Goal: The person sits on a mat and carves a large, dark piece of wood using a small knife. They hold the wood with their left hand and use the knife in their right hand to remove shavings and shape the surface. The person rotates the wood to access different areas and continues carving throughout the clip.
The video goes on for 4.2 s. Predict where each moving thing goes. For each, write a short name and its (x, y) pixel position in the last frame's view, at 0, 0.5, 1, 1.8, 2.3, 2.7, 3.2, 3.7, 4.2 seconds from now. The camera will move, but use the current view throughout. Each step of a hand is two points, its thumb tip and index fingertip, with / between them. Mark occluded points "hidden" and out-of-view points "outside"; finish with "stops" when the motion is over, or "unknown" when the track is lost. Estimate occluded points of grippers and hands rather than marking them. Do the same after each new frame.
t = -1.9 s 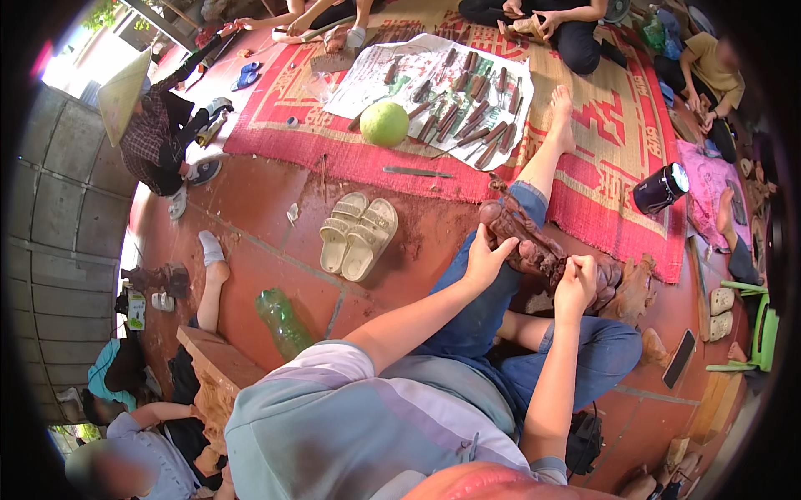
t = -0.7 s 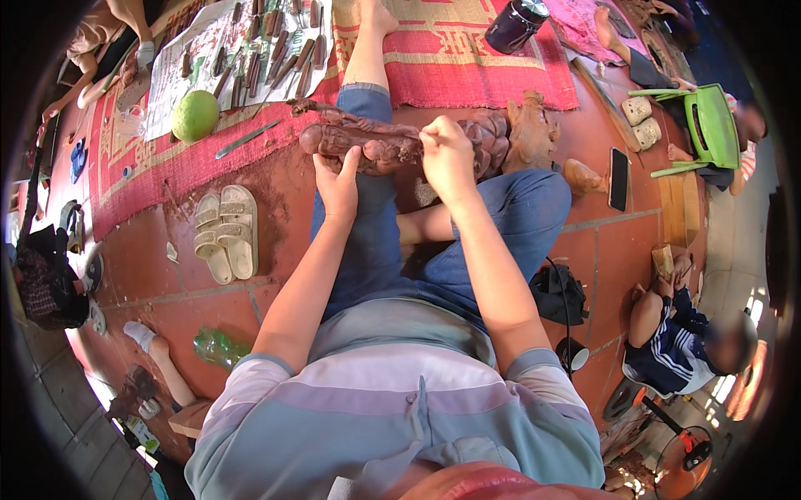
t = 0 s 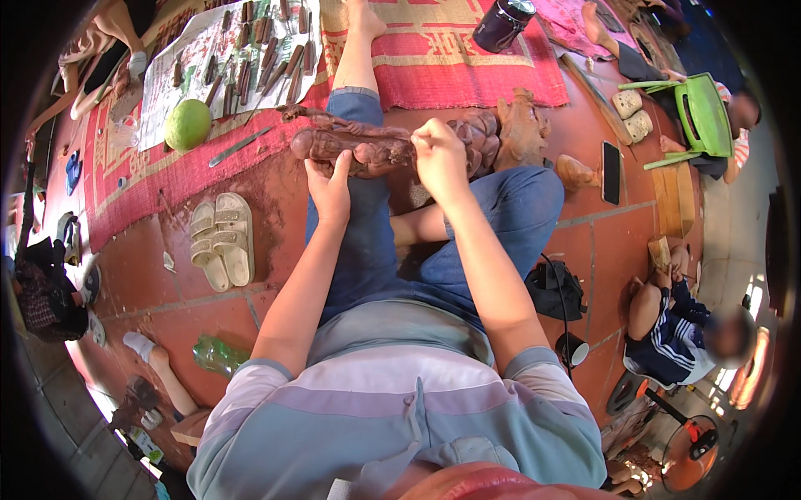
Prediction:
flat metal carving knife: (424, 139) (473, 131) (460, 134) (457, 131) (426, 148) (430, 142) (432, 144) (434, 144) (491, 133)
right hand: (418, 135)/(422, 136) (436, 130)/(437, 131) (427, 133)/(430, 135) (428, 133)/(433, 136) (418, 141)/(422, 143) (425, 138)/(428, 139) (424, 137)/(430, 139) (424, 137)/(426, 138) (451, 128)/(451, 126)

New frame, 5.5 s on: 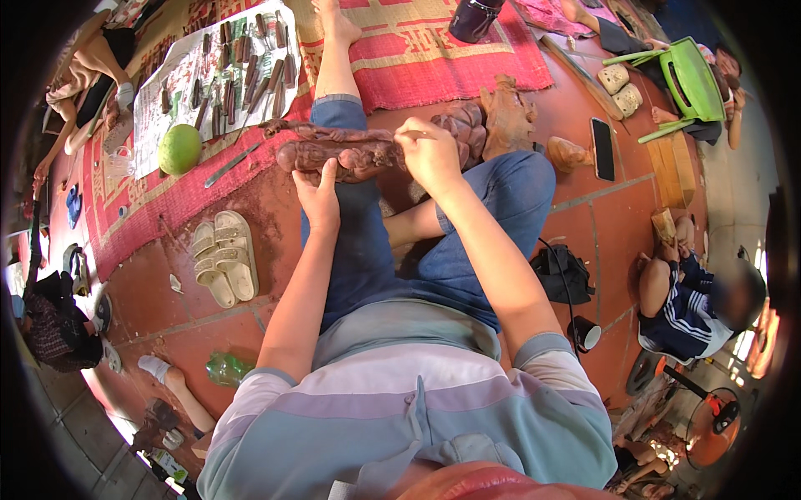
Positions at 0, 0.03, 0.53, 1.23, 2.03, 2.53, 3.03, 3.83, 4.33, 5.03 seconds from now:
flat metal carving knife: (416, 135) (413, 138) (415, 134) (408, 147) (566, 145) (558, 139) (547, 141) (543, 152) (548, 149) (554, 145)
left hand: (330, 159)/(311, 152) (329, 159)/(310, 152) (329, 159)/(309, 150) (325, 160)/(305, 150) (333, 178)/(309, 161) (432, 185)/(426, 143) (411, 239)/(414, 225) (352, 237)/(359, 240) (356, 231)/(368, 228) (366, 228)/(366, 226)
right hand: (398, 133)/(403, 133) (399, 133)/(403, 133) (406, 129)/(410, 129) (403, 146)/(407, 145) (534, 121)/(531, 119) (532, 119)/(534, 120) (526, 122)/(528, 127) (523, 126)/(528, 131) (524, 119)/(523, 121) (530, 122)/(529, 121)

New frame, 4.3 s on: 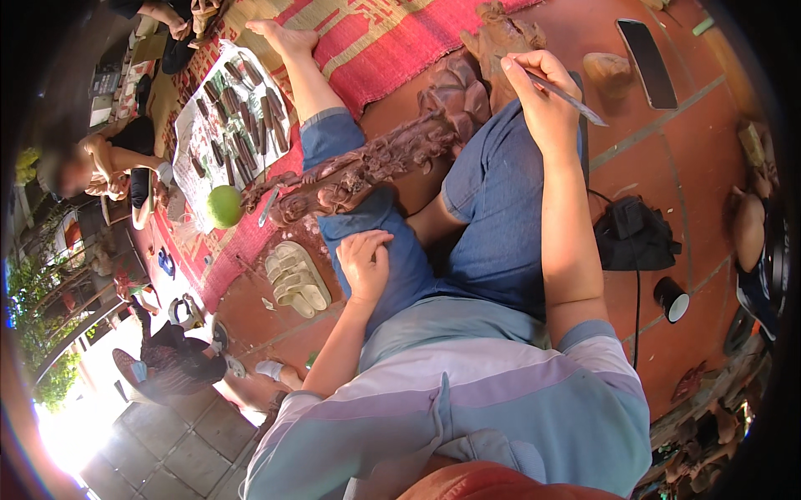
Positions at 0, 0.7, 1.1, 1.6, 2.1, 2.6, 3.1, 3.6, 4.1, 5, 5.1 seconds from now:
flat metal carving knife: (561, 94) (571, 83) (580, 75) (580, 74) (563, 64) (487, 76) (459, 91) (468, 92) (462, 89) (505, 53) (498, 56)
left hand: (379, 245)/(389, 239) (390, 238)/(387, 238) (392, 241)/(394, 240) (386, 243)/(382, 245) (231, 494)/outside (332, 285)/(372, 282) (371, 238)/(374, 240) (371, 238)/(375, 239) (372, 237)/(376, 238) (445, 187)/(448, 182) (439, 196)/(442, 191)
right hand: (509, 63)/(513, 65) (524, 62)/(525, 58) (540, 55)/(538, 50) (543, 56)/(540, 46) (525, 51)/(523, 47) (475, 84)/(472, 76) (449, 109)/(446, 101) (456, 107)/(455, 104) (452, 103)/(451, 100) (488, 48)/(475, 46) (483, 49)/(470, 50)

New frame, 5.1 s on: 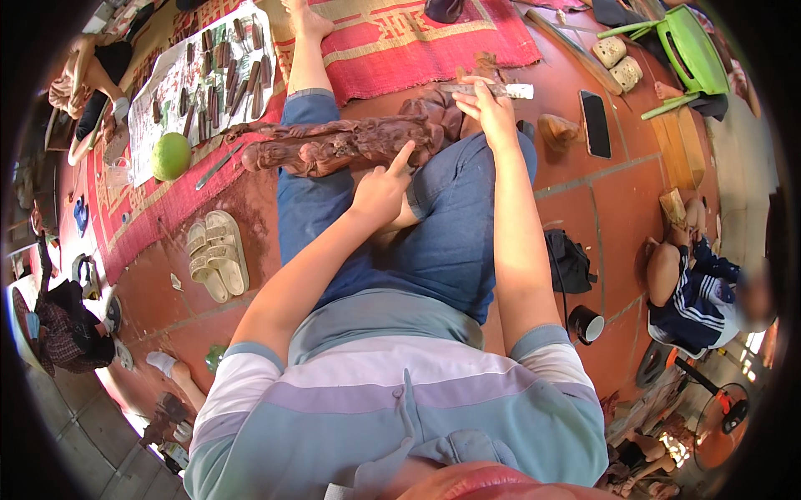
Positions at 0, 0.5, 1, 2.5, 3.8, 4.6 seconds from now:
flat metal carving knife: (487, 90) (454, 115) (467, 110) (445, 86) (442, 105) (444, 108)
left hand: (396, 193)/(399, 190) (287, 183)/(277, 172) (293, 157)/(268, 150) (297, 154)/(273, 151) stops
right hand: (478, 81)/(466, 80) (431, 127)/(436, 124) (429, 124)/(433, 121) (424, 114)/(428, 114) (429, 121)/(430, 118) (427, 124)/(427, 121)

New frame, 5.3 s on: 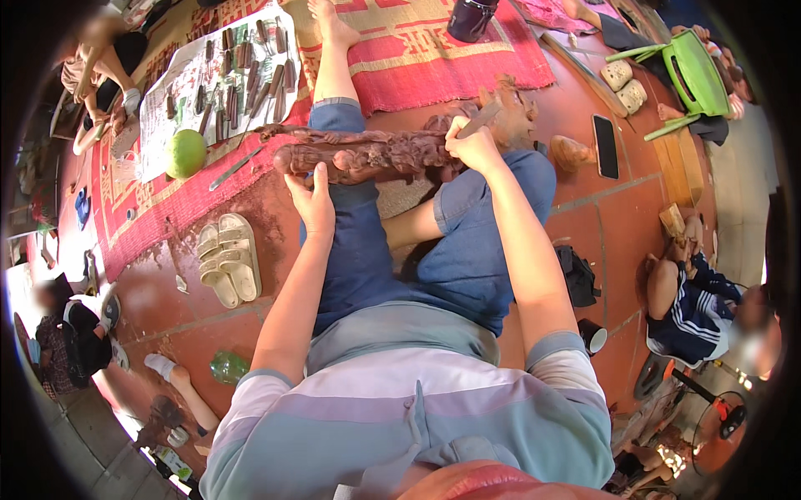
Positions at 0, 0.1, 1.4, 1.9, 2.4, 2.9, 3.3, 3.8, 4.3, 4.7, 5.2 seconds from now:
flat metal carving knife: (476, 122) (481, 123) (484, 127) (495, 131) (490, 134) (488, 126) (491, 124) (485, 127) (500, 127) stops
left hand: (325, 166)/(304, 158) (323, 166)/(305, 160) (321, 166)/(300, 158) (321, 167)/(300, 159) (322, 166)/(299, 157) (321, 166)/(297, 157) (319, 164)/(304, 159) (319, 164)/(303, 157) (334, 165)/(305, 162) (174, 206)/(174, 207) (218, 233)/(213, 221)
right hand: (449, 144)/(450, 142) (452, 145)/(453, 143) (448, 145)/(452, 143) (455, 142)/(459, 139) (450, 145)/(457, 142) (446, 143)/(453, 137) (452, 140)/(454, 138) (448, 142)/(451, 139) (455, 139)/(463, 135) stops

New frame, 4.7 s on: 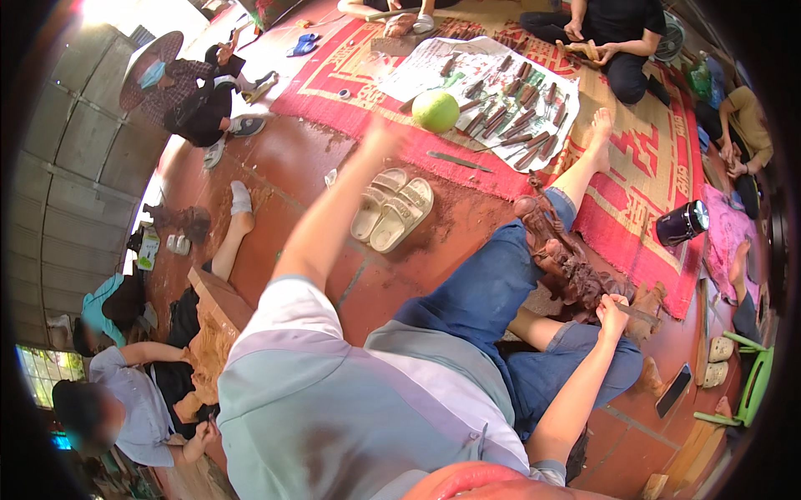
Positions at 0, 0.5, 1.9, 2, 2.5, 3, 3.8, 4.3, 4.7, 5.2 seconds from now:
flat metal carving knife: (632, 311) (632, 311) (626, 317) (625, 315) (622, 310) (621, 311) (629, 324) (585, 281) (565, 256) (591, 264)
left hand: (402, 131)/(397, 131) (410, 184)/(411, 172) (535, 244)/(510, 209) (538, 245)/(513, 208) (530, 240)/(514, 206) (529, 242)/(511, 205) (529, 243)/(509, 208) (509, 216)/(500, 201) (524, 217)/(520, 201) (528, 217)/(520, 200)
right hand: (604, 295)/(611, 296) (604, 293)/(610, 294) (602, 300)/(604, 303) (603, 301)/(605, 304) (599, 295)/(601, 298) (600, 295)/(601, 297) (607, 296)/(613, 298) (567, 245)/(570, 246) (558, 239)/(562, 236) (569, 234)/(571, 236)

